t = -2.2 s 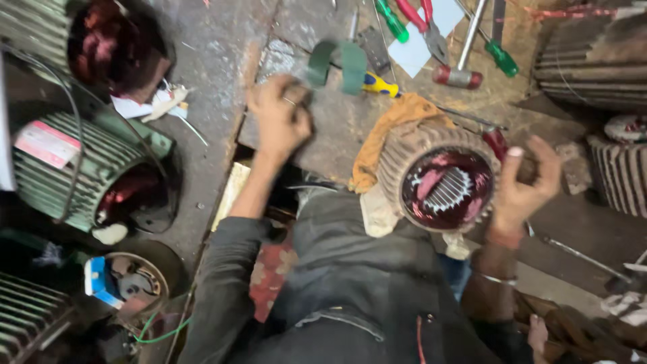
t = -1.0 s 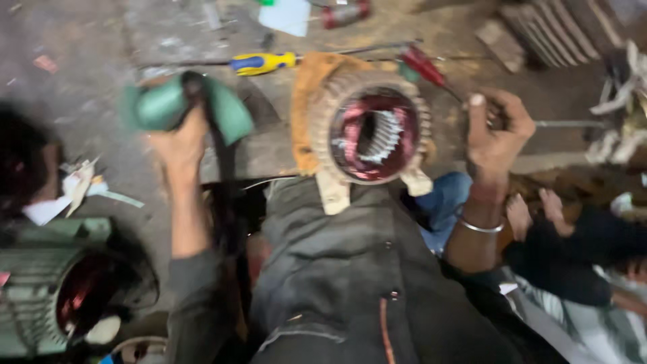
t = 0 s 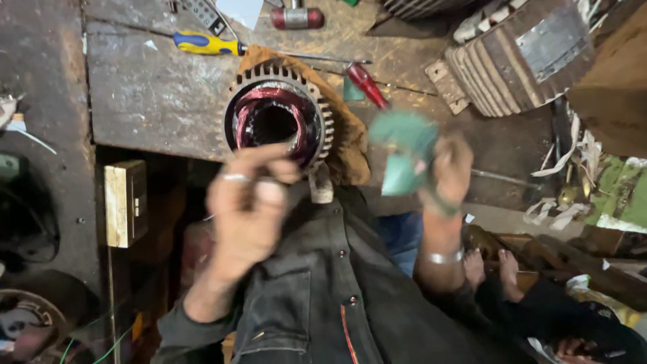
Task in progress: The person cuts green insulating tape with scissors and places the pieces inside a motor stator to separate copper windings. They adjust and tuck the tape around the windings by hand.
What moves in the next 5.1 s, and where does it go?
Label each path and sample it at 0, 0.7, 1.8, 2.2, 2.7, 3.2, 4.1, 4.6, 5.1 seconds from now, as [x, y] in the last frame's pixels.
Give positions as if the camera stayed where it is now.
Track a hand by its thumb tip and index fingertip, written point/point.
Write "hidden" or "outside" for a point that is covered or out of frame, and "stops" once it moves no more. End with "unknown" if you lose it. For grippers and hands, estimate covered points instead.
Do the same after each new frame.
wide green insulating strip: [404, 142] [403, 114] [369, 93] [321, 113] [316, 133] [303, 129] [287, 110] [276, 104] [295, 111]
narrow printed green insulating strip: [402, 174] [372, 112] [268, 31] stops
left hand: [275, 182]/[278, 157] [263, 151]/[248, 95] [224, 20]/outside [281, 109]/[274, 73] [261, 102]/[267, 85] [254, 117]/[265, 100] [234, 127]/[232, 109] [254, 108]/[245, 103] [251, 106]/[240, 107]
right hand: [435, 151]/[422, 152] [399, 111]/[399, 102] [387, 81]/[385, 73] [340, 127]/[337, 98] [334, 145]/[329, 121] [316, 133]/[306, 110] [297, 118]/[289, 105] [301, 114]/[287, 100] [315, 121]/[322, 123]

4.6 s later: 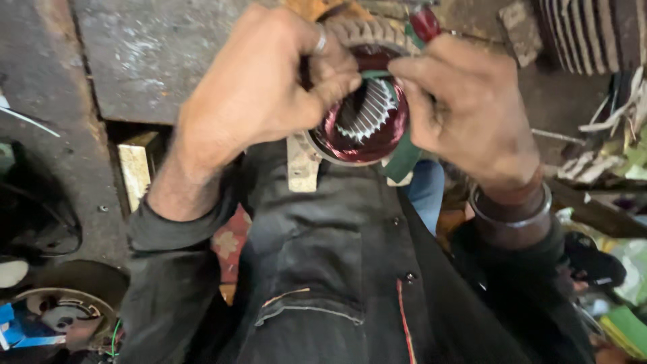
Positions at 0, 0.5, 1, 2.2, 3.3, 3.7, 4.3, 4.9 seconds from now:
wide green insulating strip: [382, 75] [402, 82] [408, 87] [391, 72] [388, 79] stops
left hand: [353, 80]/[341, 74] [349, 78]/[333, 78] [356, 72]/[321, 79] [332, 85]/[325, 78] [320, 105]/[311, 119] [320, 103]/[304, 121] [328, 98]/[313, 112] [336, 96]/[321, 101]
right hand: [409, 86]/[400, 70] [422, 93]/[424, 93] [417, 94]/[429, 121] [404, 76]/[397, 81] [404, 96]/[416, 121] [400, 94]/[417, 120] [407, 96]/[405, 119] [402, 103]/[416, 132]

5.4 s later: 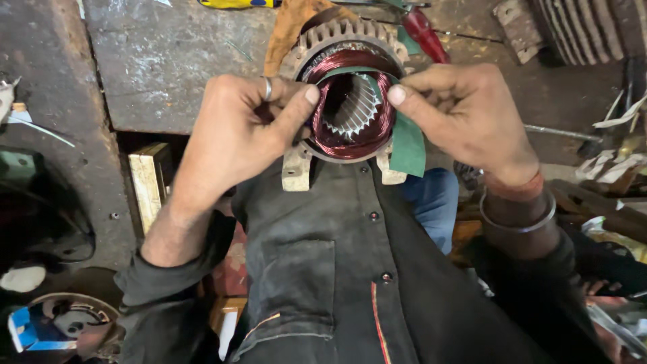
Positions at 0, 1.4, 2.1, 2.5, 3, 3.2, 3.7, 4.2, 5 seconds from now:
wide green insulating strip: [376, 73] [368, 79] [378, 79] [383, 77] [377, 74] [378, 73] [396, 79] [395, 122] [306, 130]
left hand: [312, 97]/[309, 104] [308, 100]/[299, 112] [340, 87]/[335, 62] [336, 84]/[335, 67] [338, 87]/[334, 67] [332, 89]/[328, 76] [343, 90]/[325, 65] [249, 15]/outside [333, 141]/[313, 103]
right hand: [396, 98]/[402, 101] [388, 100]/[405, 126] [391, 95]/[398, 121] [400, 132]/[401, 128] [402, 116]/[414, 115] [402, 113]/[415, 110] [419, 102]/[424, 93] [394, 109]/[385, 96] [362, 147]/[357, 74]

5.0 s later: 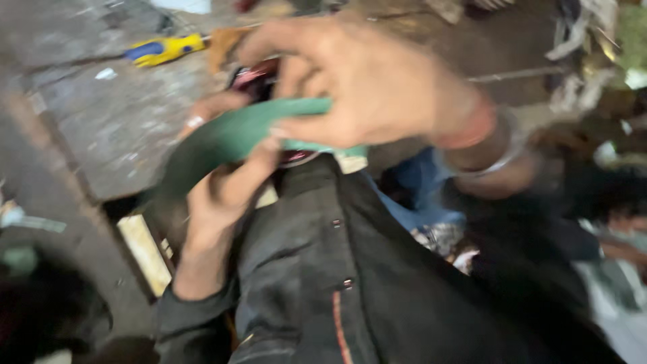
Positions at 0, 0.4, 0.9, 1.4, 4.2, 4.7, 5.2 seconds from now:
wide green insulating strip: [238, 136] [73, 173] [38, 197] [25, 241] [279, 94] [343, 64] [430, 51]
brass-handled scissors: hidden hidden hidden hidden outside [414, 153] [450, 143]
left hand: [274, 141]/[245, 112] [117, 160]/[122, 164] [77, 180]/[81, 175] [54, 199]/[63, 189] [302, 104]/[299, 89] [366, 87]/[356, 73] [437, 76]/[412, 68]
right hand: [287, 134]/[259, 68] [475, 60]/[484, 50] [593, 17]/[610, 18] [408, 44]/[412, 48] [598, 78]/[617, 62] [399, 206]/[415, 194] [415, 201]/[429, 184]

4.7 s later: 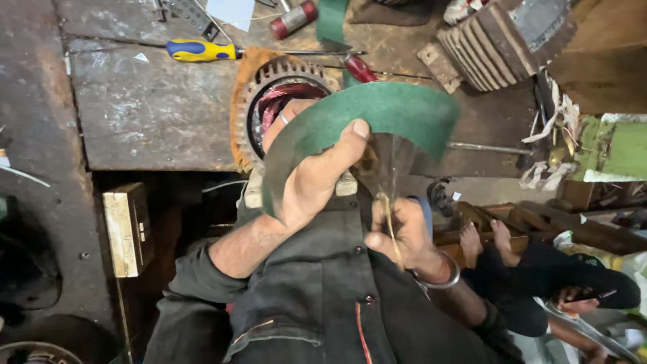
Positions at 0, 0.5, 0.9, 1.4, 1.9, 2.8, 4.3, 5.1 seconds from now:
wide green insulating strip: [349, 109] [415, 117] [426, 117] [424, 113] [396, 130] [307, 135] [383, 130] [375, 120]
narrow printed green insulating strip: [332, 20] [332, 20] [332, 20] [332, 20] [332, 20] [332, 20] [385, 114] [385, 150]
brass-handled scissors: [389, 192] [410, 190] [420, 182] [424, 174] [424, 164] [422, 100] stops
left hand: [362, 130]/[356, 118] [416, 136]/[400, 125] [429, 138]/[413, 124] [434, 130]/[415, 128] [425, 140]/[407, 131] [308, 139]/[337, 119] [383, 169]/[387, 134] [397, 212]/[338, 168]
right hand: [369, 237]/[385, 231] [383, 236]/[398, 224] [395, 227]/[404, 222] [389, 210]/[409, 216] [390, 197]/[398, 209] [352, 64]/[369, 26] [414, 141]/[402, 133] [447, 161]/[445, 143]

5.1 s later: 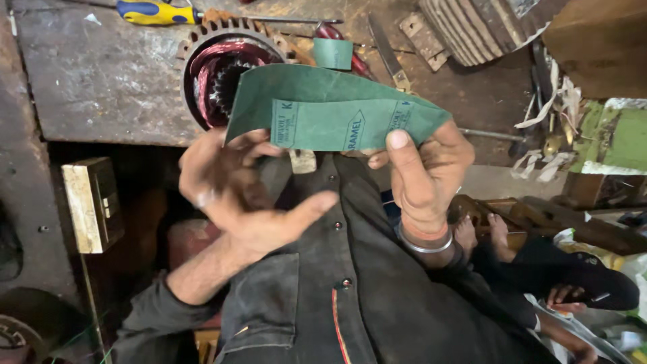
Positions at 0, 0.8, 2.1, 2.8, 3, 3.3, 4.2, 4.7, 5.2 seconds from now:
wide green insulating strip: [318, 86] [270, 116] [257, 123] [198, 128] [191, 125] [174, 117] [209, 109] [222, 111] [220, 112]
narrow printed green insulating strip: [346, 125] [304, 128] [298, 133] [231, 132] [221, 127] [210, 119] [249, 119] [262, 120] [260, 119]
brass-handled scissors: [395, 69] [395, 69] [395, 69] [395, 69] [394, 75] [396, 79] [346, 159] [340, 160] [336, 157]
left hand: [334, 190]/[244, 132] [322, 121]/[328, 113] [309, 127]/[321, 124] [281, 107]/[290, 98] [275, 101]/[290, 85] [263, 88]/[280, 70] [307, 92]/[314, 102] [318, 99]/[323, 101] [316, 100]/[322, 97]
right hand: [399, 136]/[398, 114] [366, 136]/[363, 117] [349, 130]/[343, 106] [402, 104]/[408, 86] [402, 111]/[409, 95] [408, 114]/[417, 99] [345, 223]/[356, 206] [346, 223]/[353, 205] [345, 219]/[349, 201]

